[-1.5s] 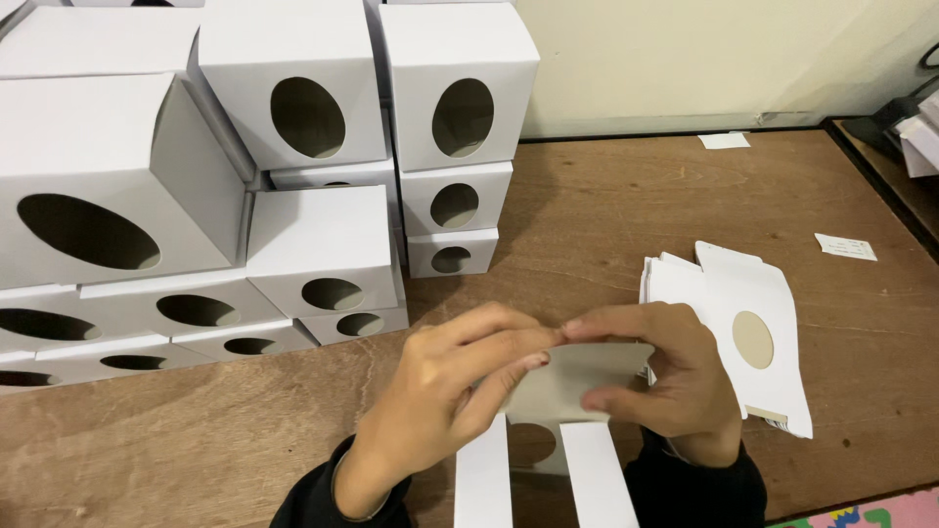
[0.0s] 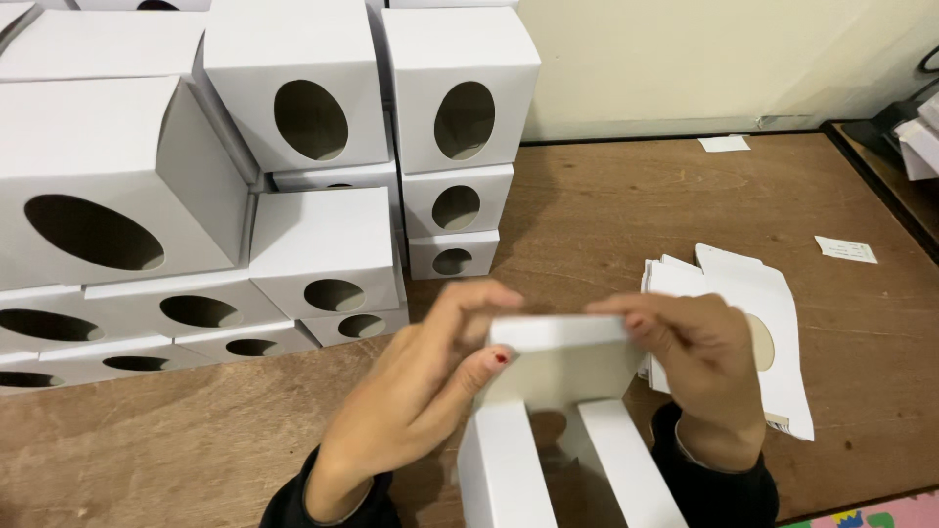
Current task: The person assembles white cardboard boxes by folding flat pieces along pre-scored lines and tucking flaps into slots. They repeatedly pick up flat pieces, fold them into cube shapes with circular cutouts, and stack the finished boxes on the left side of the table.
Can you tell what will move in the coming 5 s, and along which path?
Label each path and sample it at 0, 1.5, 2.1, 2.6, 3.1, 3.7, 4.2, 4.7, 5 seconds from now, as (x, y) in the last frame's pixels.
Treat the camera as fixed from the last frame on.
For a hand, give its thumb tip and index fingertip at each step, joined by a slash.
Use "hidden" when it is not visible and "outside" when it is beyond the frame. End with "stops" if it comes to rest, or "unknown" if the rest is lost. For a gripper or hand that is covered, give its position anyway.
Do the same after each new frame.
white cardboard box with oval cutout: (558, 433) (542, 347) (533, 347) (524, 351) (557, 294) (528, 321) (523, 339) (556, 298) (588, 301)
left hand: (506, 358)/(519, 312) (569, 444)/(562, 268) (569, 447)/(544, 258) (589, 441)/(573, 287) (559, 436)/(453, 235) (510, 398)/(513, 254) (529, 364)/(521, 298) (522, 307)/(475, 273) (549, 316)/(501, 303)
right hand: (631, 323)/(602, 318) (573, 346)/(575, 312) (559, 308)/(540, 259) (546, 324)/(532, 242) (693, 331)/(680, 257) (592, 312)/(562, 282) (549, 335)/(546, 290) (582, 303)/(584, 277) (619, 291)/(646, 264)

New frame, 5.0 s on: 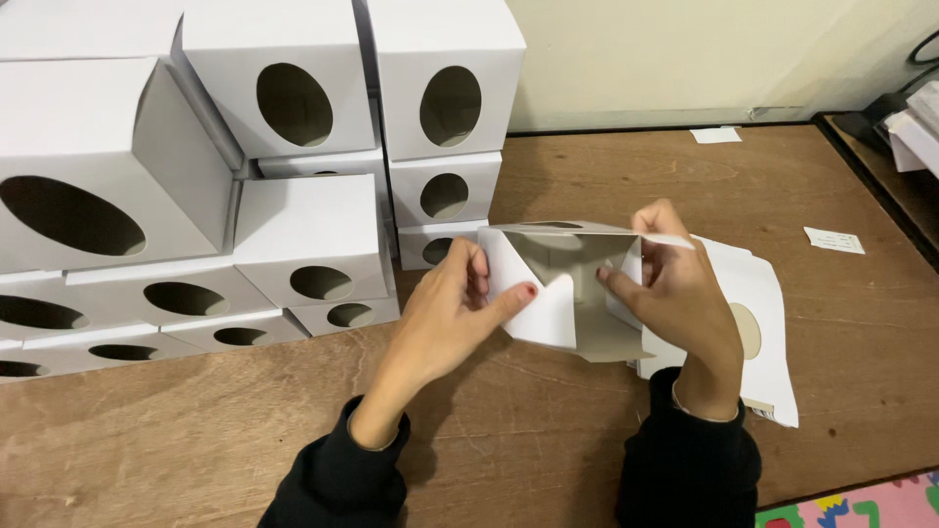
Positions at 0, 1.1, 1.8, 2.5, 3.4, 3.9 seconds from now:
white cardboard box with oval cutout: (572, 289) (500, 282) (506, 263) (498, 305) (504, 313) (502, 321)
left hand: (532, 302)/(486, 291) (432, 253)/(430, 295) (459, 301)/(443, 333) (491, 309)/(469, 325) (478, 306)/(492, 273) (481, 301)/(484, 290)
right hand: (604, 280)/(631, 253) (552, 276)/(562, 276) (561, 296)/(577, 271) (573, 303)/(568, 288) (527, 307)/(511, 270) (512, 304)/(508, 291)

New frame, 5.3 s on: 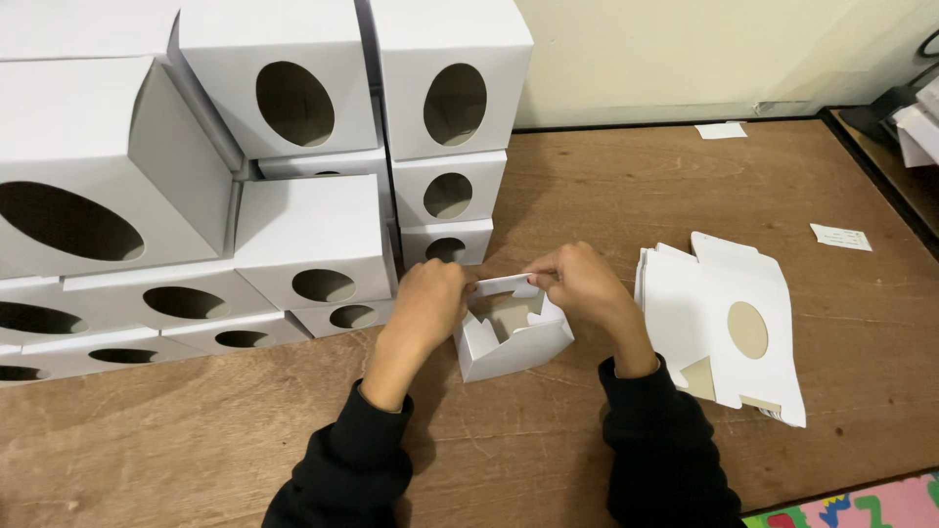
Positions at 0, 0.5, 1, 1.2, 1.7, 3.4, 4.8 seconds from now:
white cardboard box with oval cutout: (511, 326) (512, 323) (536, 250) (541, 251) (560, 239) (368, 151) (438, 148)
left hand: (468, 298)/(460, 304) (469, 314)/(474, 296) (487, 265)/(458, 218) (511, 282)/(480, 240) (504, 289)/(472, 239) outside outside
right hand: (534, 289)/(529, 295) (539, 280)/(518, 285) (602, 279)/(604, 194) (593, 299)/(604, 207) (584, 285)/(599, 209) (361, 246)/(412, 177) (400, 233)/(462, 206)

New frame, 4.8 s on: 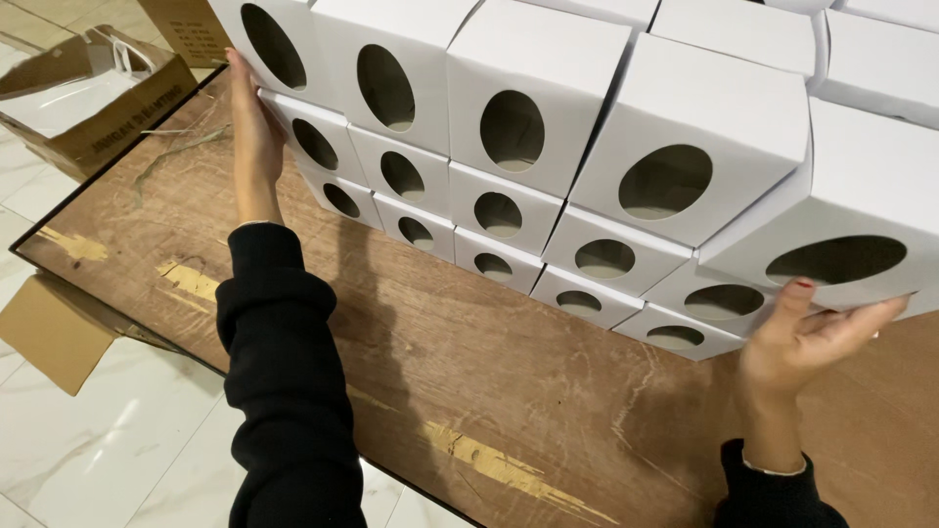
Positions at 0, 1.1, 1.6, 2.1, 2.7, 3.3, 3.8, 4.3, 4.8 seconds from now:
white cardboard box with oval cutout: (839, 220) (624, 172) stops
left hand: (234, 61)/(270, 40) (698, 303)/(712, 229) outside outside outside outside outside outside outside
right hand: (812, 294)/(907, 303) outside outside outside outside outside outside outside outside

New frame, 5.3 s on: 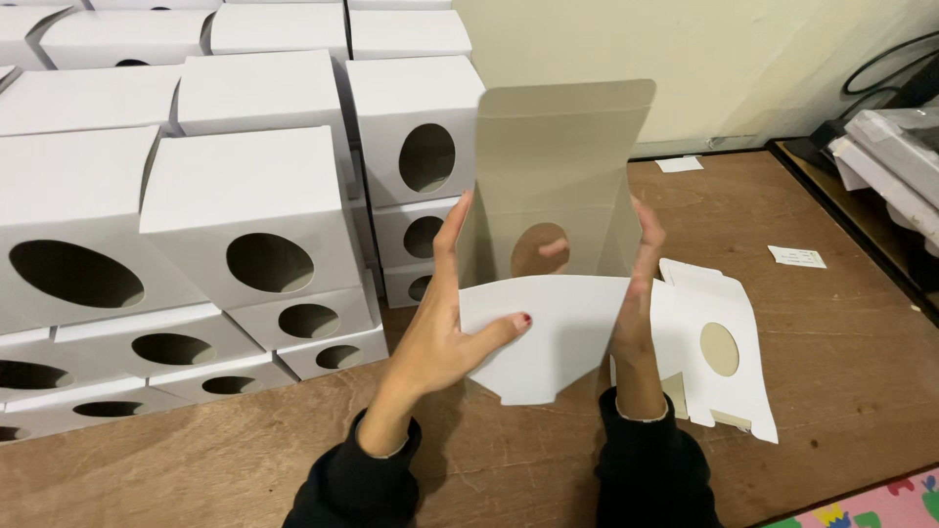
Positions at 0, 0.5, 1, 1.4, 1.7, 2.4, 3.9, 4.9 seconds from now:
white cardboard box with oval cutout: (546, 286) (540, 370) (499, 445) (488, 449) (492, 456) (539, 459) (542, 437) (527, 450)
left hand: (528, 322)/(463, 197) (504, 360)/(498, 289) (445, 395)/(451, 426) (423, 365)/(434, 405) (421, 365)/(430, 417) (493, 432)/(525, 394) (485, 403)/(529, 401) (504, 383)/(514, 365)
right hand: (644, 295)/(622, 217) (581, 354)/(581, 266) (529, 390)/(514, 362) (528, 351)/(520, 404) (530, 350)/(532, 402) (670, 491)/(632, 470) (565, 378)/(529, 398) (566, 361)/(543, 377)

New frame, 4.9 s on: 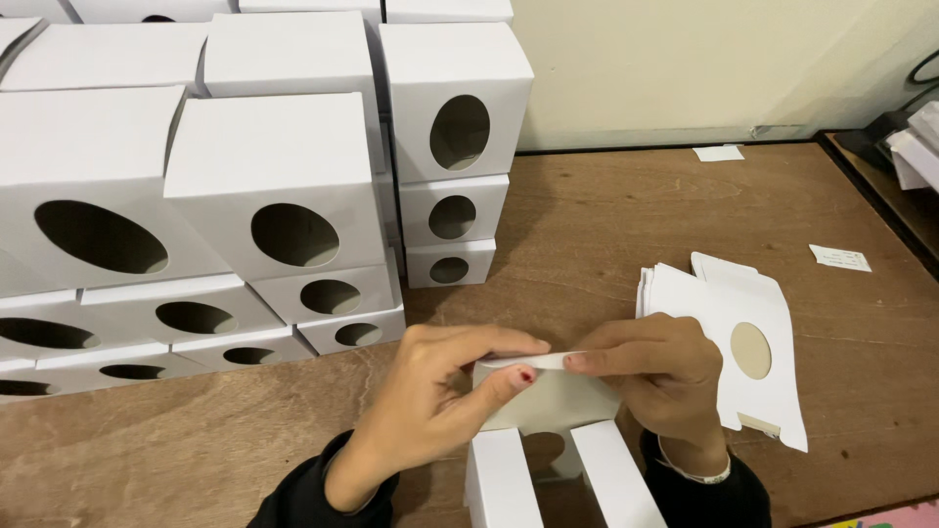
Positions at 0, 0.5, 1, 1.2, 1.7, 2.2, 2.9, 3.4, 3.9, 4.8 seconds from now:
white cardboard box with oval cutout: (555, 447) (532, 423) (524, 446) (503, 401) (542, 300) (542, 325) (540, 348) (544, 336) (538, 349) (535, 345)
left hand: (537, 377)/(547, 358) (532, 365)/(529, 367) (485, 370)/(527, 320) (472, 369)/(494, 289) (570, 411)/(477, 276) (524, 402)/(550, 264) (537, 424)/(565, 280) (551, 420)/(525, 253) (547, 417)/(499, 242) (557, 409)/(504, 247)
right hand: (599, 356)/(575, 372) (551, 365)/(542, 352) (590, 365)/(585, 369) (622, 317)/(614, 325) (728, 270)/(708, 279) (619, 301)/(603, 272) (572, 333)/(571, 299) (547, 288)/(538, 272) (571, 360)/(544, 335) (527, 406)/(514, 311)

